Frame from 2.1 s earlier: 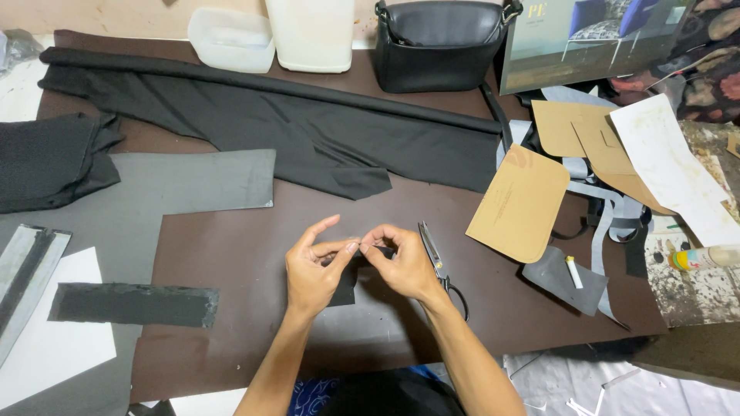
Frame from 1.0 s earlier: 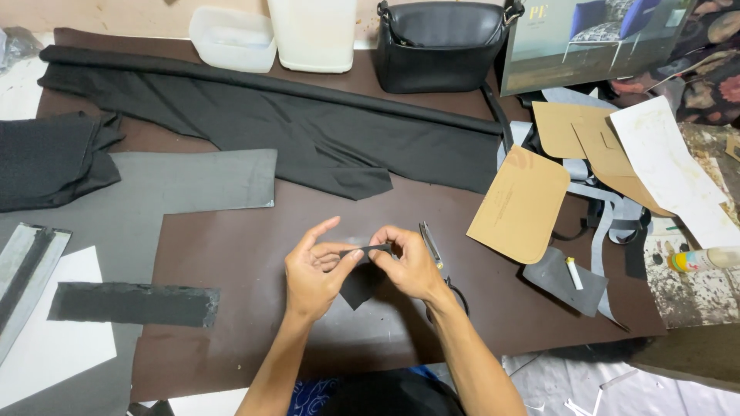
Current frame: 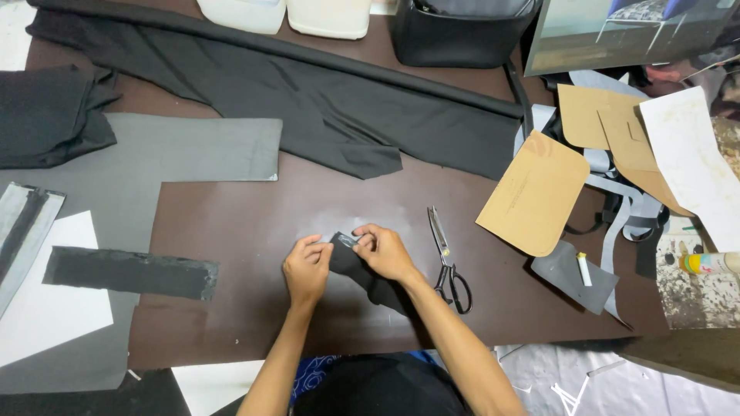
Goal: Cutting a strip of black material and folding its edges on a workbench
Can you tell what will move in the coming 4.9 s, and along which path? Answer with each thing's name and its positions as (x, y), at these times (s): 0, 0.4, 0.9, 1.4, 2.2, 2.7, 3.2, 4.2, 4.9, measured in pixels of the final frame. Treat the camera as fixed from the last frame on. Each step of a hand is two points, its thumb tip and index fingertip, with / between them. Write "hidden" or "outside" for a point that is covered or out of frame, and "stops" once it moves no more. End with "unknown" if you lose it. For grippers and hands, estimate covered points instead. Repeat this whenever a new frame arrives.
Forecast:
black fabric strip: (364, 274) (328, 266) (325, 265) (307, 248) (300, 240) (310, 236) (312, 232) stops
left hand: (331, 247)/(320, 238) (259, 250)/(254, 246) (310, 270)/(302, 259) (304, 256)/(282, 243) (296, 236)/(291, 228) (348, 221)/(349, 222) (346, 217)/(352, 217) (337, 215)/(345, 215) (334, 210)/(342, 213)
right hand: (355, 251)/(355, 234) (387, 265)/(385, 239) (389, 272)/(391, 252) (380, 243)/(387, 237) (374, 235)/(372, 227) (369, 215)/(372, 213) (376, 227)/(366, 214) stops

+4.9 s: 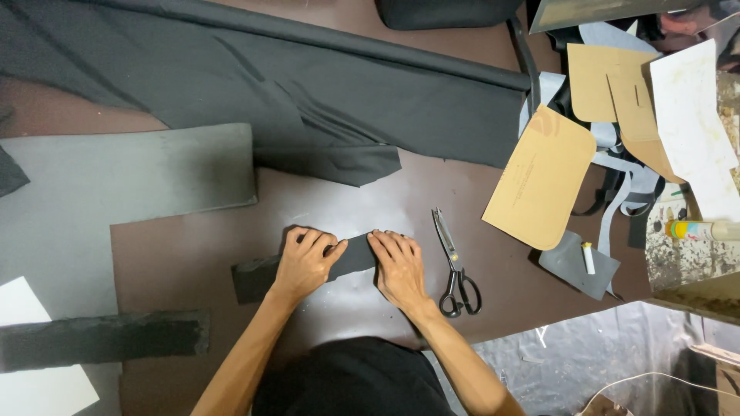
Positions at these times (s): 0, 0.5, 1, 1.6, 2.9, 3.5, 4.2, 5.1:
left hand: (336, 245)/(344, 244) (333, 246)/(344, 243) (332, 247)/(343, 243) (331, 246)/(342, 244) (325, 248)/(335, 246) (312, 255)/(323, 252) (302, 262)/(313, 258) (297, 260)/(309, 258)
right hand: (381, 255)/(368, 238) (378, 255)/(366, 238) (377, 258)/(365, 236) (372, 260)/(361, 237) (361, 260)/(349, 241) stops

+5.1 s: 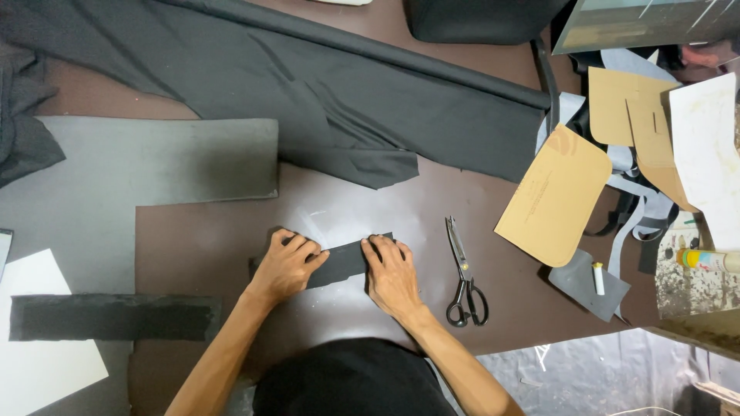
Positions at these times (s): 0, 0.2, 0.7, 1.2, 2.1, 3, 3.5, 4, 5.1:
black fabric strip: (324, 267) (323, 268) (323, 269) (323, 269) (323, 268) (357, 257) (355, 259) stops
left hand: (313, 255)/(323, 255) (313, 257)/(323, 256) (311, 258)/(323, 255) (311, 258)/(324, 255) (312, 257)/(323, 256) (348, 248)/(353, 248) (325, 255)/(335, 253) stops
right hand: (373, 261)/(362, 242) (371, 262)/(360, 242) (368, 267)/(353, 244) (359, 272)/(344, 246) (364, 270)/(359, 243) (379, 261)/(371, 239) (379, 261)/(370, 238) (379, 261)/(366, 238) (373, 265)/(354, 244)

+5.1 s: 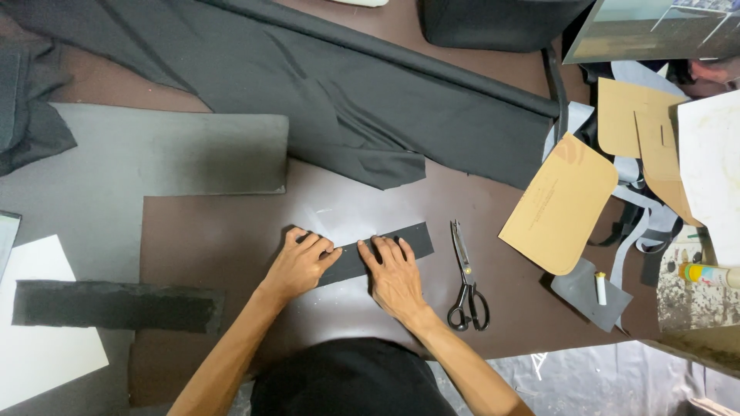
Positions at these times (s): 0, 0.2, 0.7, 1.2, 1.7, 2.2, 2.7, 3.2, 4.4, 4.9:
black fabric strip: (356, 260) (355, 261) (352, 261) (348, 264) (345, 264) stops
left hand: (327, 254)/(338, 253) (327, 255)/(337, 254) (324, 256)/(332, 255) (305, 261)/(317, 259) (297, 262)/(309, 260) (296, 262)/(307, 259) (296, 262)/(305, 261) (288, 265)/(297, 264) (284, 265)/(293, 265) (281, 266)/(295, 262)
right hand: (378, 265)/(360, 243) (373, 265)/(357, 244) (364, 269)/(347, 246) (362, 274)/(345, 248) (361, 275)/(343, 249) (359, 274)/(339, 250) (356, 275)/(341, 249) (342, 278)/(325, 255) (352, 278)/(338, 251) (395, 262)/(389, 235)

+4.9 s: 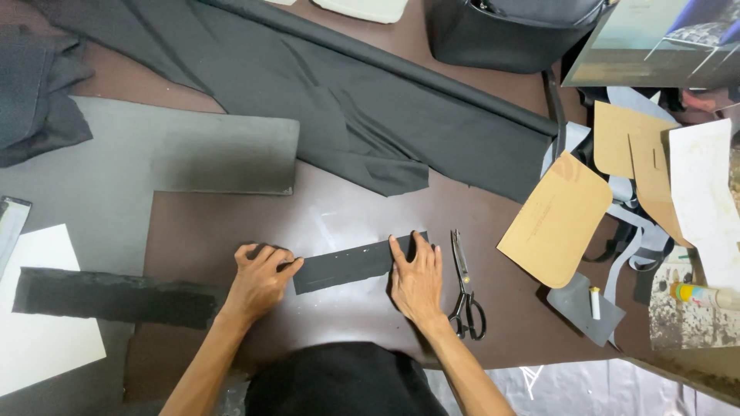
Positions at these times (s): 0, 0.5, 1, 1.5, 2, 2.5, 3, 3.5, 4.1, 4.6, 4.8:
black fabric strip: (343, 267) (344, 267) (343, 267) (344, 267) (348, 272) (344, 277) (354, 284) (334, 285) (349, 281) stops
left hand: (286, 265)/(299, 262) (286, 268)/(298, 263) (289, 264)/(295, 252) (305, 278)/(285, 254) (301, 278)/(286, 244) (301, 275)/(290, 251) (322, 246)/(346, 238) (331, 238)/(324, 206) (349, 258)/(334, 227) (346, 260)/(341, 247) (349, 267)/(342, 250)
right hand: (397, 266)/(392, 240) (422, 256)/(421, 233) (348, 265)/(342, 240) (344, 265)/(341, 250) (360, 271)/(358, 257) (370, 277)/(368, 272) (359, 299)/(350, 264) (338, 327)/(333, 316) (370, 269)/(363, 276) (371, 275)/(361, 267) (354, 283)/(375, 250)

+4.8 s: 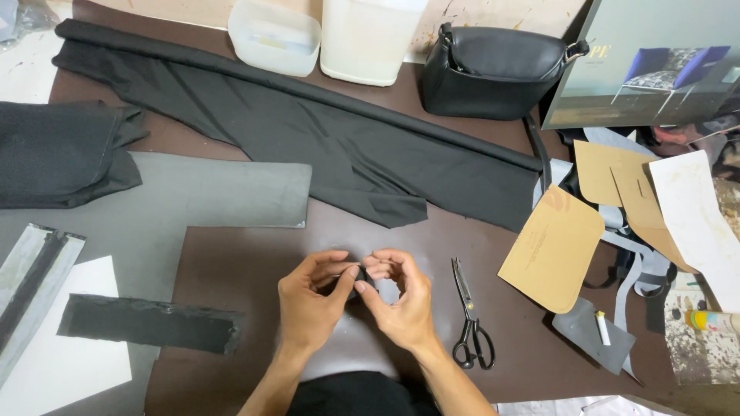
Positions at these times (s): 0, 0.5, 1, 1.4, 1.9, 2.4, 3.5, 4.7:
left hand: (354, 270)/(348, 256) (349, 270)/(349, 263) (345, 270)/(343, 263) (352, 278)/(340, 264) (352, 278)/(332, 258) (349, 273)/(337, 264) (351, 275)/(339, 262) (359, 291)/(349, 258)
right hand: (358, 284)/(376, 256) (364, 275)/(378, 256) (362, 277)/(374, 253) (363, 277)/(377, 252) (359, 279)/(375, 253) (361, 281)/(376, 253) (360, 278)/(379, 244) (380, 298)/(366, 244)

